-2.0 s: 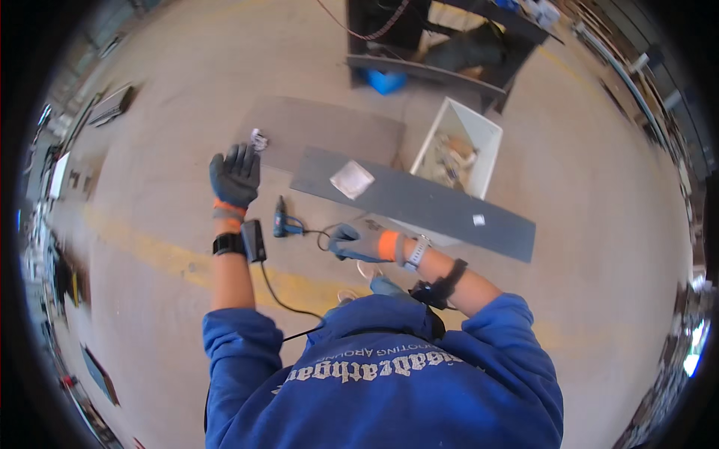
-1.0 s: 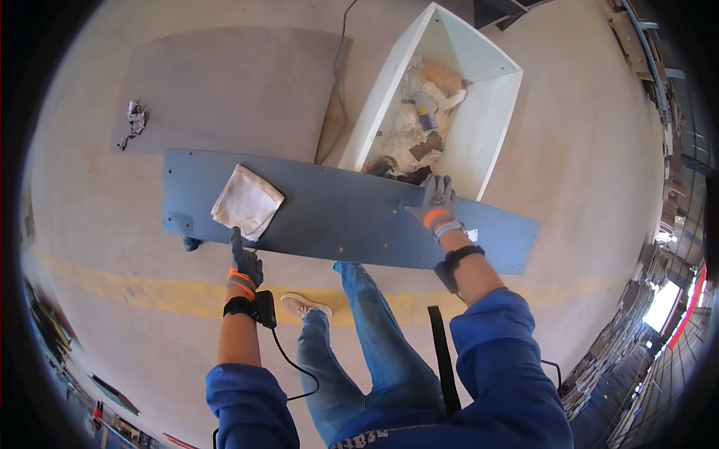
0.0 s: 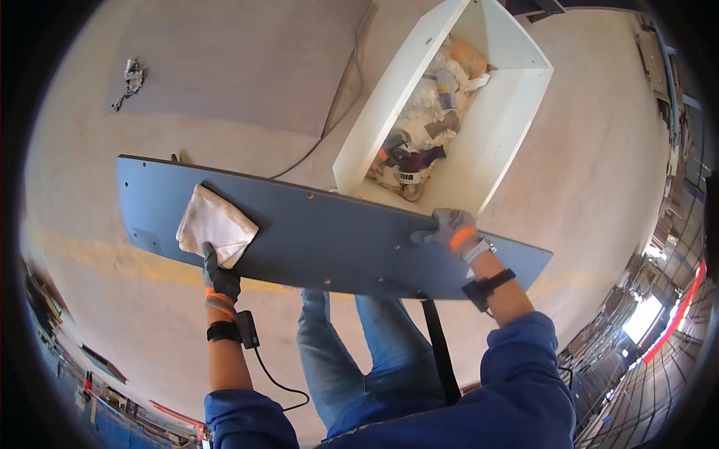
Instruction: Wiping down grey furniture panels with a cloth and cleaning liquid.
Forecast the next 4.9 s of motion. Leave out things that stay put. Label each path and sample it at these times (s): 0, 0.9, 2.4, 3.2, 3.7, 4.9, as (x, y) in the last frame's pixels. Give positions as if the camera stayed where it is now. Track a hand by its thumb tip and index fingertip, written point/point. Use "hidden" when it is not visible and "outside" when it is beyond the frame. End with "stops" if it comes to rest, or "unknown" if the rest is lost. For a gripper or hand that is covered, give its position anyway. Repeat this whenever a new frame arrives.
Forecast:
long grey furniture panel: (335, 241) (208, 378) (98, 350) (76, 346) (75, 339) (61, 349)
folded off-white cloth: (216, 227) (168, 391) (124, 383) (96, 371) (100, 363) (76, 367)
left hand: (204, 246)/(220, 236) (175, 384)/(178, 366) (134, 379)/(139, 370) (103, 370)/(108, 362) (108, 362)/(111, 354) (80, 366)/(81, 361)
right hand: (418, 239)/(439, 222) (247, 364)/(274, 329) (64, 315)/(59, 289) (55, 323)/(50, 305) (57, 329)/(53, 317) unknown

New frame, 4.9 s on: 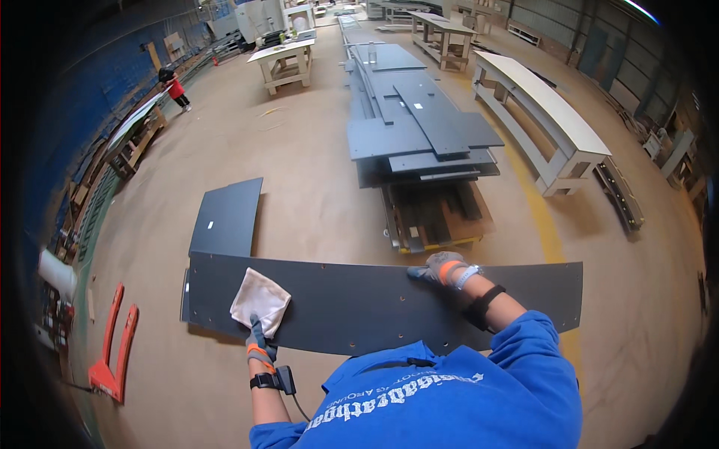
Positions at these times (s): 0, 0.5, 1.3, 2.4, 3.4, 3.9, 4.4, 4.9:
long grey furniture panel: (359, 308) (327, 220) (317, 149) (361, 135) (385, 136) (394, 134) stops
folded off-white cloth: (259, 302) (247, 208) (273, 122) (347, 98) (365, 97) (364, 100) (367, 70) (353, 61)
left hand: (253, 314)/(266, 321) (240, 213)/(250, 223) (264, 123)/(266, 132) (341, 91)/(341, 101) (359, 92)/(359, 103) (357, 94)/(358, 101) (365, 66)/(366, 71) (344, 60)/(349, 66)
right hand: (410, 271)/(434, 269) (370, 175)/(387, 180) (355, 121)/(366, 129) (391, 111)/(395, 121) (422, 111)/(426, 119) (436, 94)/(435, 99) (379, 79)/(368, 88) (365, 53)/(360, 59)

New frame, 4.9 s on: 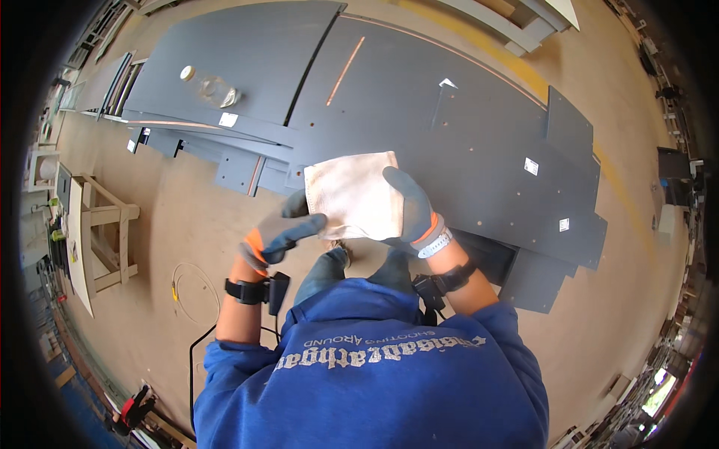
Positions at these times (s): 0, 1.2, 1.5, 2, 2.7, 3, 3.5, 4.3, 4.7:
folded off-white cloth: (354, 196) (257, 125) (240, 126) (278, 92) (246, 125) (230, 81) (240, 137) (285, 156) (243, 128)
clear plastic bottle with white cap: (211, 88) (211, 88) (211, 88) (211, 88) (211, 88) (211, 88) (211, 88) (211, 71) (207, 69)
left hand: (318, 217)/(323, 195) (234, 115)/(250, 110) (221, 111)/(239, 108) (223, 92)/(239, 71) (241, 96)/(259, 101) (216, 72)/(235, 67) (222, 114)/(233, 118) (227, 77)/(212, 65) (220, 82)/(226, 48)
right hand: (395, 165)/(354, 167) (281, 111)/(260, 113) (238, 129)/(241, 119) (253, 119)/(264, 103) (240, 144)/(218, 152) (309, 129)/(270, 125) (272, 134)/(254, 128) (306, 153)/(295, 141) (268, 125)/(265, 108)

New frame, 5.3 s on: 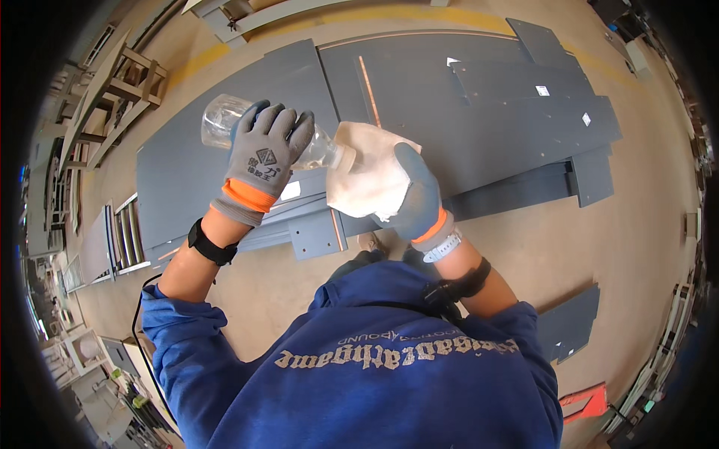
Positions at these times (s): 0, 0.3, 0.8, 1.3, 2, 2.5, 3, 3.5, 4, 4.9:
folded off-white cloth: (371, 171) (355, 174) (343, 159) (473, 191) (593, 250) (601, 237) (626, 182) (605, 113) (603, 102) (553, 100)
clear plastic bottle with white cap: (273, 136) (254, 141) (287, 140) (276, 138) stops
left hand: (281, 147)/(309, 114) (261, 152)/(285, 114) (291, 155)/(275, 120) (289, 135)/(267, 134) (444, 165)/(427, 139) (551, 158)/(541, 128) (566, 148)/(557, 115) (563, 155)/(557, 118) (572, 153)/(555, 122) (428, 215)/(403, 227)
right hand: (409, 146)/(365, 142) (399, 145)/(354, 142) (336, 187)/(342, 135) (480, 217)/(493, 189) (602, 269)/(598, 247) (616, 251)/(608, 235) (638, 188)/(630, 180) (598, 108)/(604, 104) (591, 104)/(591, 97) (539, 116)/(536, 97)

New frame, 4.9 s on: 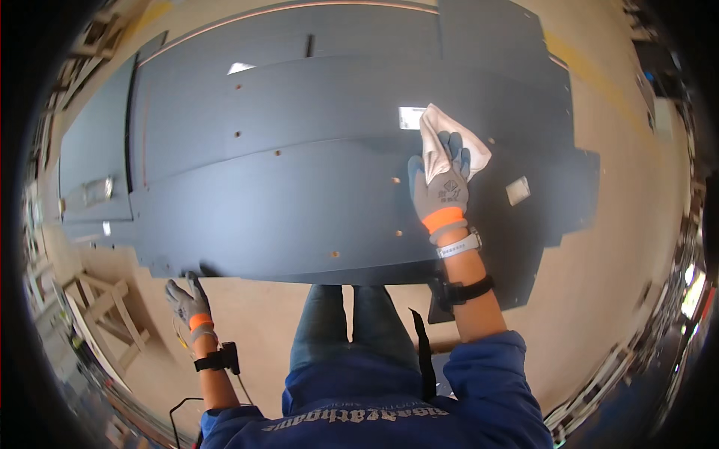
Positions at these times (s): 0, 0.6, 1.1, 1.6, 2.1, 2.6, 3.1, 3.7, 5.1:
long grey furniture panel: (337, 208) (319, 186) (279, 188) (299, 187) (266, 202) (251, 200) (250, 206) (237, 215) (230, 213)
folded off-white cloth: (452, 143) (263, 148) (186, 170) (166, 167) (140, 192) (175, 255) (192, 256) (176, 258) (178, 256)
left hand: (195, 275)/(173, 279) (222, 267)/(231, 255) (193, 280)/(195, 270) (206, 282)/(206, 272) (178, 273)/(185, 259) (167, 276)/(181, 252) (169, 276)/(180, 254) (160, 277)/(165, 258) (157, 274)/(162, 252)
right hand: (399, 169)/(410, 130) (252, 180)/(249, 146) (178, 182)/(174, 154) (166, 199)/(160, 180) (151, 216)/(146, 210) (175, 263)/(180, 250) (202, 282)/(186, 255) (186, 287)/(172, 260) (187, 287)/(177, 262)

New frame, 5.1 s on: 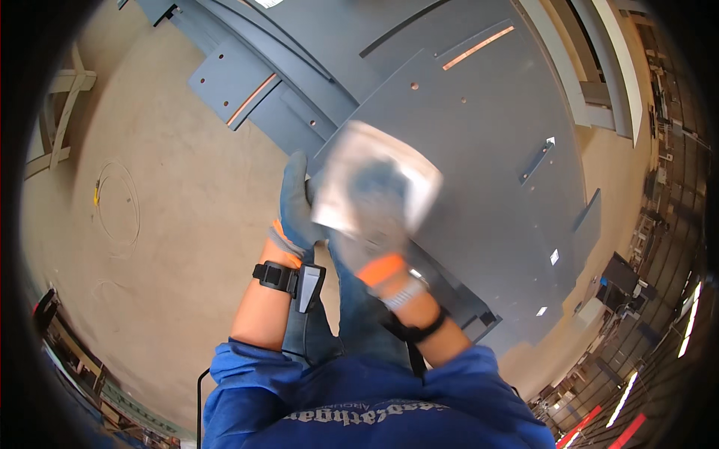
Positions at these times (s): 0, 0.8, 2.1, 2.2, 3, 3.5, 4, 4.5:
long grey furniture panel: (509, 233) (513, 237) (516, 240) (517, 237) (508, 246) (500, 252) (505, 249) (514, 242)
folded off-white cloth: (375, 180) (443, 237) (445, 235) (375, 192) (406, 246) (339, 178) (323, 161) (443, 252)
left hand: (325, 169)/(342, 143) (291, 137)/(351, 150) (274, 124)/(325, 148) (280, 126)/(329, 150) (291, 106)/(332, 150) (300, 107)/(334, 151) (303, 133)/(320, 140) (335, 140)/(342, 147)
right hand: (339, 221)/(355, 180) (418, 250)/(428, 228) (395, 244)/(424, 222) (331, 222)/(359, 188) (373, 253)/(400, 240) (288, 208)/(321, 175) (276, 189)/(304, 153) (404, 243)/(432, 231)

